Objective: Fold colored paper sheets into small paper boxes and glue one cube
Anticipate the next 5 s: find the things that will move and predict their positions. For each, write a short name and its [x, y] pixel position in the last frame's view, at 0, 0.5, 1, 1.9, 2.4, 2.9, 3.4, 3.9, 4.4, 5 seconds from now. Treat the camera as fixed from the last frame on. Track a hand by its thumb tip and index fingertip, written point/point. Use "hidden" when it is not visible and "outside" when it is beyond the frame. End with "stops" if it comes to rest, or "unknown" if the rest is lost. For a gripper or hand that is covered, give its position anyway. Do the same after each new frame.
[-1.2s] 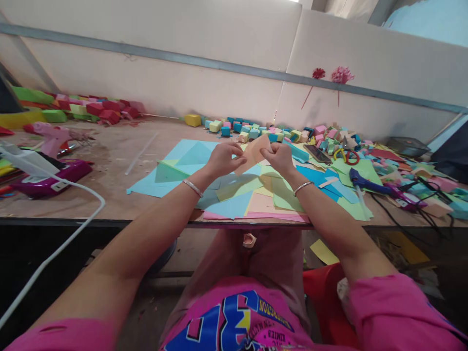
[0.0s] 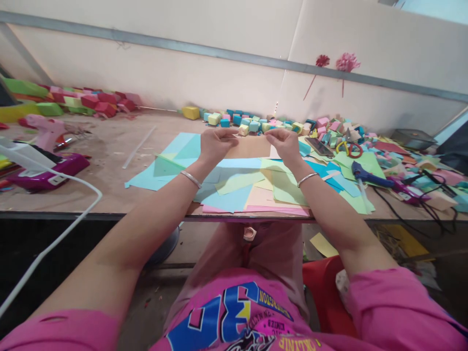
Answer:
peach square paper sheet: [249, 147] [249, 156] [246, 166] stops
left hand: [238, 143]/[239, 132] [236, 149]/[238, 146] [236, 161]/[237, 161] [235, 163]/[236, 161] [233, 164]/[239, 165] [249, 165]/[240, 165] [250, 172]/[241, 165] [248, 176]/[240, 166] stops
right hand: [267, 137]/[265, 135] [264, 146]/[262, 146] [264, 161]/[259, 162] [258, 164]/[258, 165] [258, 165]/[259, 164] [259, 165]/[259, 164] [260, 165]/[259, 164] [258, 166]/[258, 165] [252, 167]/[253, 166] [251, 174]/[253, 173]

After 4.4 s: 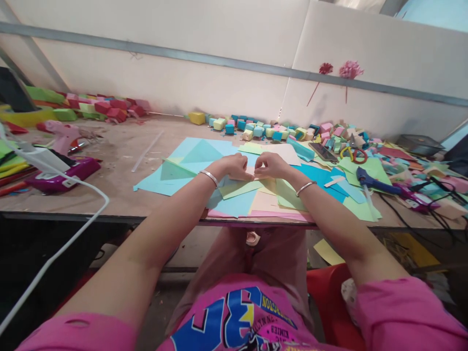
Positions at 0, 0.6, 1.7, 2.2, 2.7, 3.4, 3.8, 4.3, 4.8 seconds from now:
peach square paper sheet: [251, 173] [250, 172] [251, 172] [251, 173] [244, 173] [250, 164] [244, 150] [247, 151] [243, 161]
left hand: [253, 180]/[245, 171] [253, 181]/[245, 171] [251, 179]/[245, 170] [249, 182]/[244, 168] [220, 175]/[217, 161] [243, 165]/[239, 161] [239, 138]/[235, 141] [238, 150]/[234, 142] [235, 160]/[227, 141]
right hand: [256, 171]/[257, 171] [255, 178]/[257, 177] [257, 180]/[259, 179] [262, 180]/[259, 179] [262, 180]/[259, 179] [265, 150]/[266, 145] [262, 157]/[263, 150] [268, 149]/[267, 133] [259, 169]/[257, 168]

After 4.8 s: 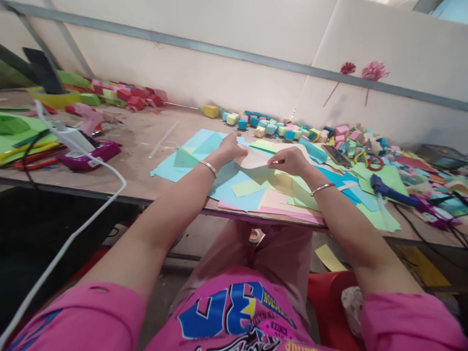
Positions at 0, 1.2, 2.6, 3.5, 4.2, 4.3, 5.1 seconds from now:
peach square paper sheet: [255, 158] [249, 166] stops
left hand: [248, 156]/[241, 136] [243, 194]/[247, 184] [238, 192]/[244, 181] [240, 192]/[246, 178] [245, 194]/[252, 178] [245, 194]/[252, 180] [246, 195]/[251, 182]
right hand: [271, 167]/[269, 166] [261, 179]/[266, 180] [260, 172]/[261, 178] [262, 174]/[265, 181] stops

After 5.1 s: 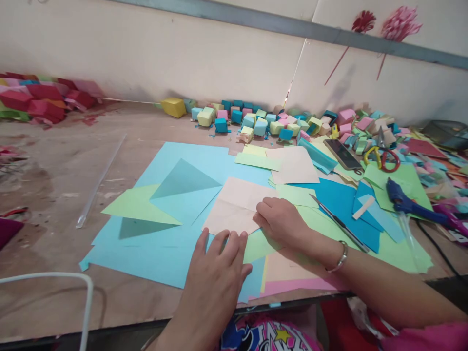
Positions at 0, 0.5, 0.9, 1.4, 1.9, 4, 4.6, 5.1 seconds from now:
peach square paper sheet: [238, 206] [238, 206] [239, 206] [241, 206] [242, 206] [250, 209] [244, 203] [245, 204]
left hand: [245, 260]/[249, 235] [245, 260]/[248, 235] [252, 254]/[250, 234] [249, 252]/[252, 234] [256, 249]/[252, 235] unknown
right hand: [259, 211]/[264, 220] [266, 210]/[265, 219] [272, 212]/[270, 218] [263, 212]/[270, 214] [270, 219]/[280, 218] [284, 203]/[281, 207] [289, 223]/[290, 236] [284, 218]/[282, 229]

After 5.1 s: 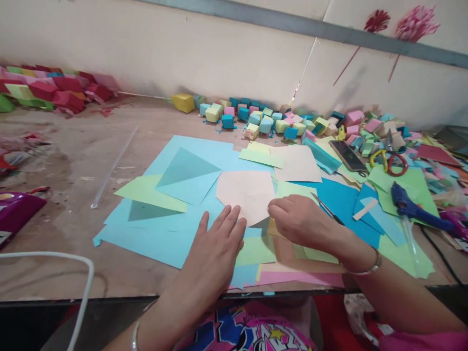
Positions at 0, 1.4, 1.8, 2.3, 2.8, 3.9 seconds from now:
left hand: [235, 235]/[245, 223] [240, 244]/[247, 240] [242, 245]/[254, 228] [241, 243]/[251, 232] [249, 251]/[257, 226] [255, 251]/[259, 224]
right hand: [283, 212]/[280, 222] [264, 207]/[264, 214] [262, 206]/[264, 213] [258, 206]/[264, 212] [260, 207]/[263, 211] [257, 215]/[267, 206]

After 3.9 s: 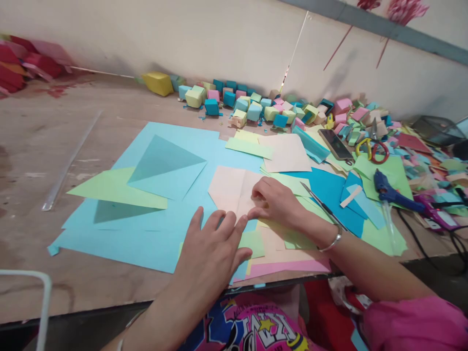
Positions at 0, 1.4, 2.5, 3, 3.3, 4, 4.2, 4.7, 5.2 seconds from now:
peach square paper sheet: [235, 193] [236, 196] [237, 201] [233, 203] [232, 200] stops
left hand: [244, 246]/[248, 218] [240, 248]/[239, 231] [216, 225]/[218, 226] [218, 225]/[217, 217] [219, 233]/[226, 228] [218, 241]/[227, 232] [218, 242]/[227, 232] [218, 242]/[228, 231] [218, 238]/[226, 237]
right hand: [246, 209]/[256, 199] [261, 203]/[261, 210] [264, 189]/[248, 183] [265, 195]/[253, 202] [263, 197]/[255, 205] [242, 208]/[256, 210] stops

